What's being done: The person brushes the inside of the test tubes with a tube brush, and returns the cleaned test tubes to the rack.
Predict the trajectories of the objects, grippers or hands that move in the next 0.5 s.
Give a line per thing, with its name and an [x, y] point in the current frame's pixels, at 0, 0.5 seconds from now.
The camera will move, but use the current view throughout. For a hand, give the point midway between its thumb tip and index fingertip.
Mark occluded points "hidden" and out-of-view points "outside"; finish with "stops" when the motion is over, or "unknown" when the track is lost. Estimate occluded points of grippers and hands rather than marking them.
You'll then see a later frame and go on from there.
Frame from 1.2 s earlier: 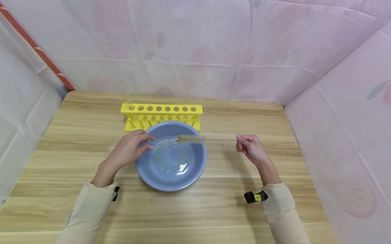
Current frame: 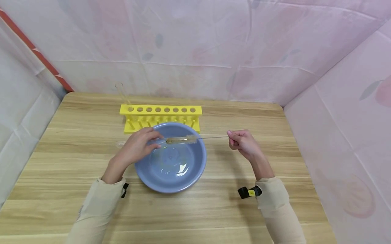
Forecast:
wire-handled tube brush: [200, 138] [186, 139]
right hand: [238, 138] [224, 139]

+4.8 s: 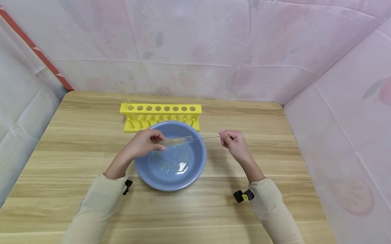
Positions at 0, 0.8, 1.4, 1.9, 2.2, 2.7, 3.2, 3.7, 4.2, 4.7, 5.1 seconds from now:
wire-handled tube brush: [190, 140] [197, 141] [205, 141] [213, 141] [224, 140] [214, 141] [212, 143] [206, 143] [201, 141] [194, 141] [175, 143]
clear glass test tube: [157, 143] [156, 144] [156, 145] [152, 145] [142, 144] [148, 145] [150, 146] [153, 147] [154, 146] [158, 145] [169, 144]
left hand: [169, 147] [168, 148] [165, 148] [160, 147] [153, 146] [160, 148] [162, 149] [164, 150] [165, 149] [171, 147] [184, 147]
right hand: [229, 139] [237, 140] [245, 141] [254, 140] [262, 142] [253, 143] [251, 144] [246, 142] [239, 141] [233, 140] [214, 143]

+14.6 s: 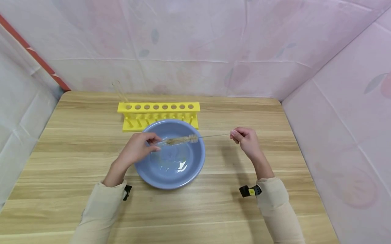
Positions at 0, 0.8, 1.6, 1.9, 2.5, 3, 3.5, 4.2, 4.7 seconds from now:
wire-handled tube brush: [200, 138] [206, 137] [208, 139] [219, 134] [209, 137] [208, 138] [207, 139] [195, 135] [180, 136]
clear glass test tube: [155, 144] [150, 146] [147, 146] [137, 144] [141, 145] [143, 145] [144, 147] [149, 142] [159, 139]
left hand: [165, 147] [161, 149] [157, 149] [147, 147] [152, 147] [153, 147] [154, 150] [158, 143] [171, 140]
right hand: [238, 134] [243, 133] [246, 137] [256, 134] [246, 137] [245, 136] [245, 136] [231, 134] [215, 135]

